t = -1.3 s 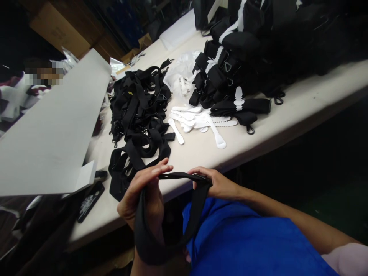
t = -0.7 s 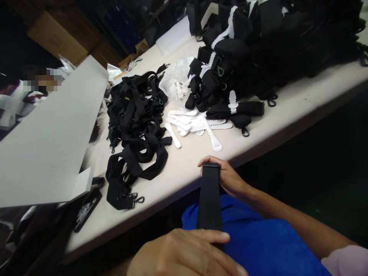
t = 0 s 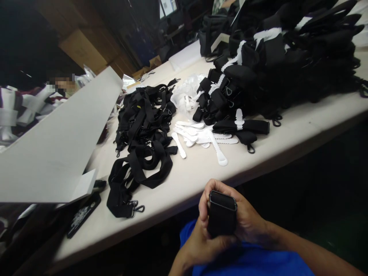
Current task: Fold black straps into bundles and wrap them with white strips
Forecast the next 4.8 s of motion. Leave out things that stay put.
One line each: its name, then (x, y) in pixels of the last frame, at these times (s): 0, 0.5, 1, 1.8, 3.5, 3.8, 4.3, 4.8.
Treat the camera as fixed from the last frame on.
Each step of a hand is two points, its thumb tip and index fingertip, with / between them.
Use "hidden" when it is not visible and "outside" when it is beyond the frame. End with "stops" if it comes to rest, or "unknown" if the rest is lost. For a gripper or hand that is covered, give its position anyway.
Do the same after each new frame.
black strap: (222, 215) (236, 204) (159, 134) (152, 133) (154, 135) (153, 135) (155, 136) (157, 135)
white serrated strip: hidden hidden hidden (182, 131) (170, 142) (170, 143) (168, 139) (200, 94)
left hand: (236, 237)/(229, 211) (228, 236)/(244, 230) (165, 139)/(166, 138) (154, 133)/(157, 134) (154, 137)/(161, 133) (153, 139)/(162, 134) (154, 136)/(160, 132) (160, 136)/(164, 133)
right hand: (211, 198)/(211, 198) (235, 181)/(236, 182) (205, 141)/(203, 136) (183, 129)/(185, 131) (162, 135)/(167, 144) (162, 135)/(169, 145) (164, 136)/(168, 139) (196, 92)/(202, 94)

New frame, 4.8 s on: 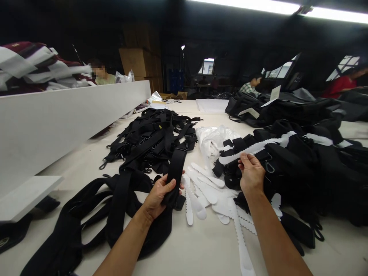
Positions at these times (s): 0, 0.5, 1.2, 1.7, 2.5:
black strap: (175, 175) (175, 175) (179, 183) stops
white serrated strip: (241, 155) (202, 172) (184, 183) (178, 182) (179, 183)
right hand: (240, 152)/(242, 155) (198, 174)/(195, 173) (188, 184)/(189, 178) (183, 191)/(181, 182) (186, 185)/(182, 188)

